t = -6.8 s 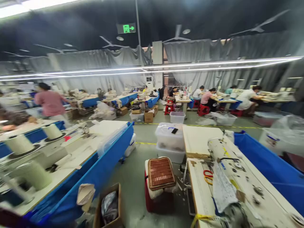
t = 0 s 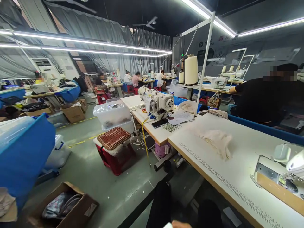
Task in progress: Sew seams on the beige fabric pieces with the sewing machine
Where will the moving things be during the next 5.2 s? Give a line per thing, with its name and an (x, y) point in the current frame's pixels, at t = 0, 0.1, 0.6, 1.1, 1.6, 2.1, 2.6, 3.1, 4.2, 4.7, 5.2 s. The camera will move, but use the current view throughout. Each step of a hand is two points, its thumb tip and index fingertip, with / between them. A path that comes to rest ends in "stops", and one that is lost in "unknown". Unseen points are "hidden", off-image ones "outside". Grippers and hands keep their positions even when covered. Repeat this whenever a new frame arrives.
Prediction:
white power bank with cable: hidden hidden (159, 134) (165, 129) stops
bundle of small cream fabric pieces: hidden hidden hidden hidden outside outside outside outside (193, 181) (196, 186) (196, 189)

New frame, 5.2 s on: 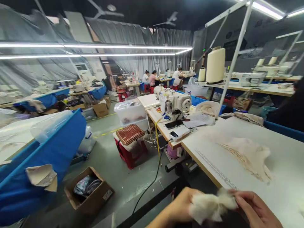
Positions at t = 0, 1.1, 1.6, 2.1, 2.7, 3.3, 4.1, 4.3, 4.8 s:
bundle of small cream fabric pieces: (211, 206) hidden outside outside outside outside hidden hidden outside

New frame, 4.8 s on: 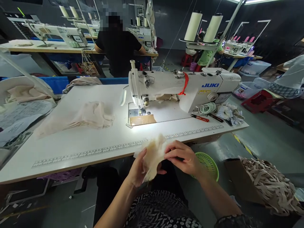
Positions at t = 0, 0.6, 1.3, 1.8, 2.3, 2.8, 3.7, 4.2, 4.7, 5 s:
bundle of small cream fabric pieces: (152, 156) (153, 157) (163, 170) (163, 169) (169, 172) (190, 176) (211, 186) (174, 165) (135, 122) (135, 122)
brown paper strip: (188, 158) (209, 164) hidden hidden hidden hidden hidden hidden hidden hidden
left hand: (150, 149)/(160, 151) (159, 161)/(162, 165) (153, 166)/(162, 151) (162, 170)/(161, 148) (167, 171)/(167, 148) (196, 175)/(193, 171) (214, 169)/(210, 168) (177, 165)/(174, 163) unknown
right hand: (168, 156)/(164, 159) (217, 165)/(215, 165) (166, 166)/(161, 153) (171, 167)/(166, 163) (174, 169)/(169, 162) (193, 179)/(193, 177) (215, 188)/(212, 184) (174, 168)/(172, 161) (133, 124)/(134, 122) (138, 123)/(136, 121)

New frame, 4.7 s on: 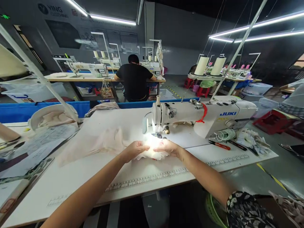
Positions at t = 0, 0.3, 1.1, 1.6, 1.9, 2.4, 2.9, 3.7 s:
bundle of small cream fabric pieces: (153, 148) (152, 148) (154, 153) (154, 155) stops
right hand: (152, 152)/(151, 148) (157, 150)/(153, 147) (156, 140)/(157, 141) (154, 140)/(155, 142) (157, 139)/(159, 141) (161, 138)/(165, 142) (192, 142)/(192, 141) unknown

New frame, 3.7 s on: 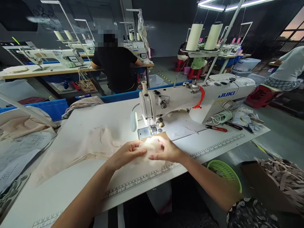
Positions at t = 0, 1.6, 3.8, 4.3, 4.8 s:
bundle of small cream fabric pieces: (152, 150) (149, 150) (144, 148) (152, 171) (187, 133)
left hand: (149, 150)/(147, 154) (142, 155)/(140, 152) (146, 144)/(145, 143) (156, 166)/(147, 175) (193, 132)/(186, 134)

